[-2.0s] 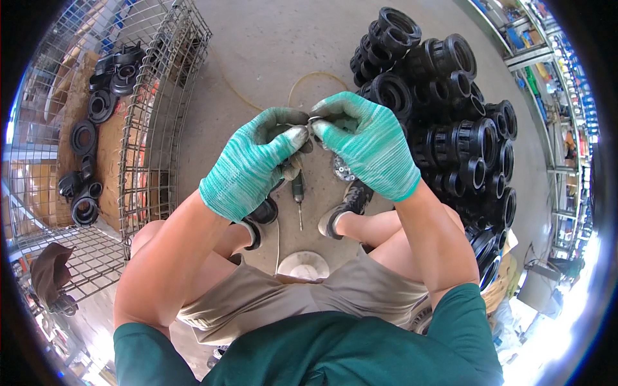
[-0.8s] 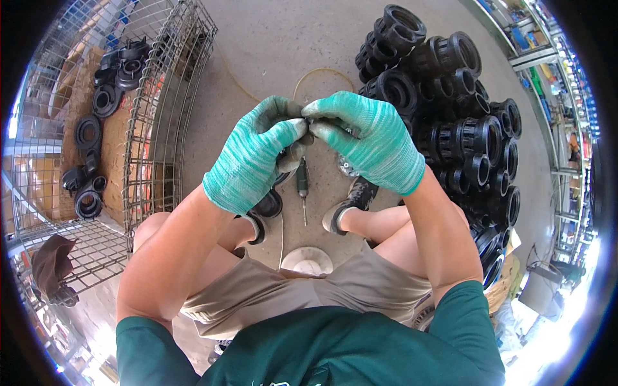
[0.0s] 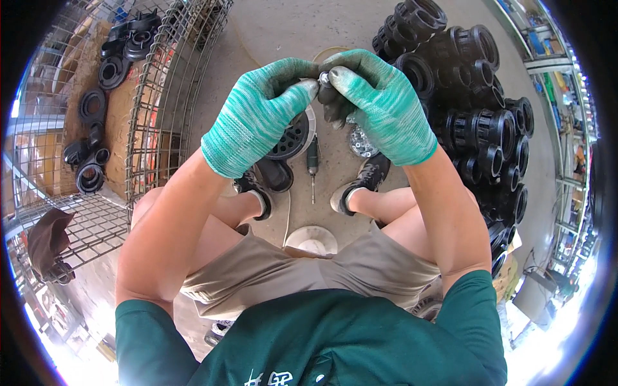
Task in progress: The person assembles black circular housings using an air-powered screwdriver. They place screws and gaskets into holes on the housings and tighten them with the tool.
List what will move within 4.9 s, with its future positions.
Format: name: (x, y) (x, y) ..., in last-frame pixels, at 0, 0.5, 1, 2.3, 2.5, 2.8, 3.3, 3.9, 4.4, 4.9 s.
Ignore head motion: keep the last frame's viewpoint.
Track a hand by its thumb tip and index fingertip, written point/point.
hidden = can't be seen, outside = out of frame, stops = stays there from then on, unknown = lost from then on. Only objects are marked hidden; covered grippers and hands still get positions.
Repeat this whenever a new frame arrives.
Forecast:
green pneumatic screwdriver with air hose: (313, 156) (313, 156) (322, 193) (381, 29) (379, 29) (363, 37) (326, 47) (301, 52) (263, 57) (270, 53)
small silver screw: (320, 79) (271, 59) (229, 32) (275, 106) (273, 105) (269, 103) (276, 99) hidden hidden hidden
flat silver washer: (324, 78) (281, 59) (241, 39) (276, 106) (275, 105) (270, 103) (276, 100) hidden hidden hidden
left hand: (313, 89)/(318, 77) (269, 67)/(276, 65) (229, 40)/(224, 35) (277, 112)/(275, 107) (274, 109)/(273, 104) (266, 112)/(265, 103) (271, 106)/(268, 97) (274, 107)/(270, 99) (277, 117)/(271, 97) (276, 118)/(269, 100)
right hand: (337, 74)/(325, 71) (329, 76)/(327, 76) (314, 163)/(327, 156) (377, 1)/(376, 3) (379, 1)/(376, 3) (351, 14)/(350, 11) (292, 55)/(297, 33) (271, 73)/(269, 52) (248, 83)/(245, 65) (254, 78)/(248, 50)

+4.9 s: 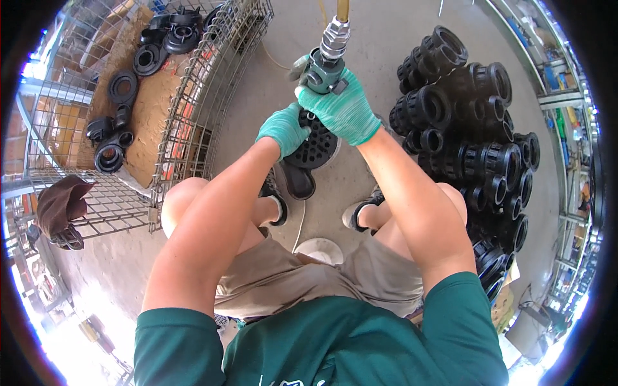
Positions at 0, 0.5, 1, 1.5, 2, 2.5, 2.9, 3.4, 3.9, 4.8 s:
green pneumatic screwdriver with air hose: (323, 73) (317, 72) (317, 69) (315, 67) (312, 72) (302, 67) (305, 67) (316, 73) (323, 61) (332, 123)
left hand: (305, 131)/(300, 113) (294, 57)/(295, 46) (301, 151)/(296, 125) (304, 156)/(298, 127) (282, 108)/(276, 96) (332, 81)/(298, 45) (324, 78)/(303, 46) (339, 96)/(314, 49) (343, 89)/(323, 40) (350, 111)/(337, 101)
right hand: (300, 92)/(297, 65) (295, 89)/(297, 67) (292, 88)/(293, 66) (290, 90)/(292, 67) (293, 86)/(295, 65) (284, 85)/(284, 64) (286, 83)/(291, 65) (295, 90)/(295, 66) (296, 84)/(302, 61) (321, 151)/(323, 135)

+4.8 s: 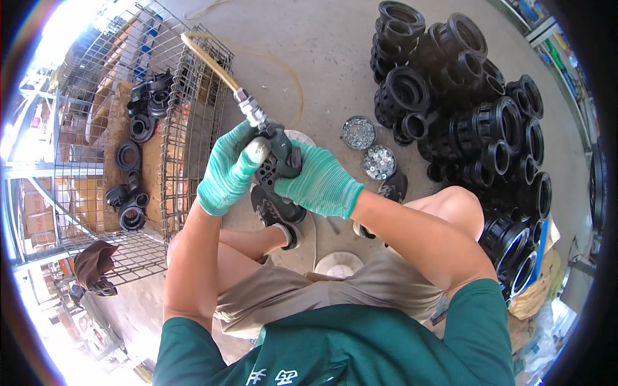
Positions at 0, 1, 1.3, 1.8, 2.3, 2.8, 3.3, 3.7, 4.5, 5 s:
green pneumatic screwdriver with air hose: (282, 152) (354, 113) (343, 125) (337, 139) (346, 152) (375, 147) (383, 155) (373, 161) (364, 171) (326, 161)
left hand: (269, 145)/(276, 131) (334, 166)/(325, 156) (350, 176)/(335, 154) (349, 187)/(333, 170) (355, 206)/(344, 196) (248, 98)/(249, 98) (259, 87)/(253, 95) (266, 88)/(262, 93) (257, 132)/(267, 135) (298, 160)/(302, 150)
right hand: (277, 181)/(279, 165) (340, 105)/(332, 95) (329, 114)/(319, 107) (314, 143)/(311, 127) (324, 156)/(321, 142) (358, 145)/(360, 140) (366, 161)/(367, 157) (355, 170)/(363, 161) (349, 166)/(358, 163) (306, 165)/(299, 145)

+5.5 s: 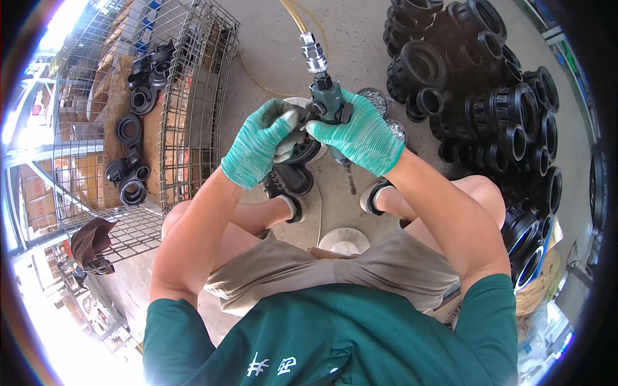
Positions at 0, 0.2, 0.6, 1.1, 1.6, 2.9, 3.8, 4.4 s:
green pneumatic screwdriver with air hose: (331, 116) (342, 108) (351, 109) (351, 113) (350, 112) (387, 53) (368, 35) (326, 48)
small silver screw: (303, 127) (310, 115) (319, 116) (322, 119) (319, 117) (291, 114) (266, 107) (285, 112)
flat silver washer: (291, 141) (291, 141) (291, 139) (303, 117) (307, 115) (291, 114) (267, 107) (285, 112)
left hand: (301, 114)/(300, 112) (291, 133)/(290, 124) (290, 143)/(289, 133) (302, 113)/(304, 115) (303, 112)/(309, 108) (291, 118)/(295, 114) (262, 109)/(272, 106) (281, 117)/(278, 109)
right hand: (312, 130)/(304, 108) (318, 116)/(320, 103) (326, 117)/(331, 105) (327, 119)/(331, 109) (327, 120)/(332, 106) (390, 21)/(381, 21) outside/(371, 3) (305, 40)/(313, 29)

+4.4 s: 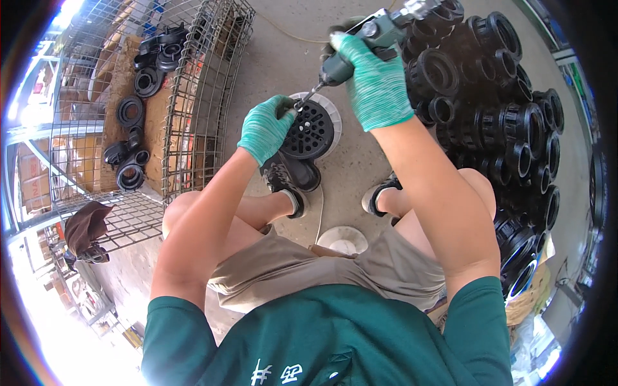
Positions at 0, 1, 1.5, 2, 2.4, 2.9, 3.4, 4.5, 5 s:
green pneumatic screwdriver with air hose: (355, 48) (286, 57) (284, 63) (309, 47) (353, 73) (370, 81) (355, 105) (359, 101) (374, 88)
silver screw with washer: hidden hidden hidden hidden (288, 107) (317, 95) hidden (337, 107) (341, 106)
left hand: (294, 112)/(291, 103) (301, 120)/(291, 101) (304, 118)/(296, 109) (300, 112)/(292, 97) (284, 103)/(299, 86) (311, 86)/(323, 78) (336, 94)/(344, 83) (341, 106)/(348, 92) (341, 106)/(348, 96)
right hand: (336, 37)/(344, 27) (265, 83)/(263, 60) (264, 89)/(257, 63) (280, 67)/(280, 46) (332, 98)/(333, 79) (352, 106)/(354, 77) (349, 122)/(350, 90) (349, 116)/(357, 92) (351, 103)/(361, 92)

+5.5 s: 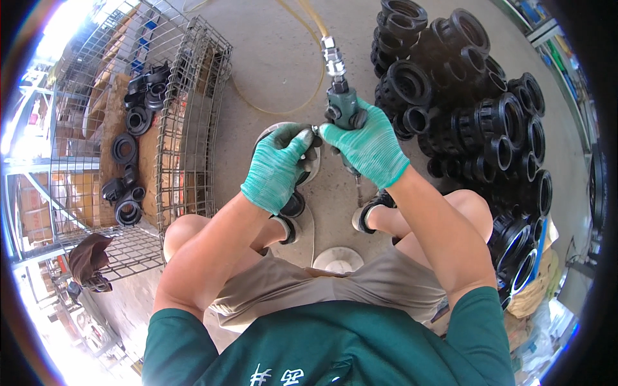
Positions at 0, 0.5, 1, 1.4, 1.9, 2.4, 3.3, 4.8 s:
green pneumatic screwdriver with air hose: (344, 114) (390, 66) (371, 72) (359, 80) (329, 101) (307, 117) (316, 102) (328, 120)
silver screw with washer: (315, 130) (284, 137) (279, 147) (290, 152) (301, 160) (302, 164) (296, 166) hidden
left hand: (310, 133)/(315, 129) (280, 142)/(283, 135) (276, 150)/(280, 146) (285, 155)/(286, 146) (298, 168)/(295, 157) (297, 170)/(294, 160) (279, 137)/(287, 135) (294, 129)/(300, 114)
right hand: (322, 130)/(329, 120) (390, 32)/(382, 35) (372, 37)/(365, 41) (350, 50)/(347, 53) (304, 96)/(313, 85) (278, 142)/(278, 118) (295, 128)/(292, 109) (305, 141)/(310, 117)

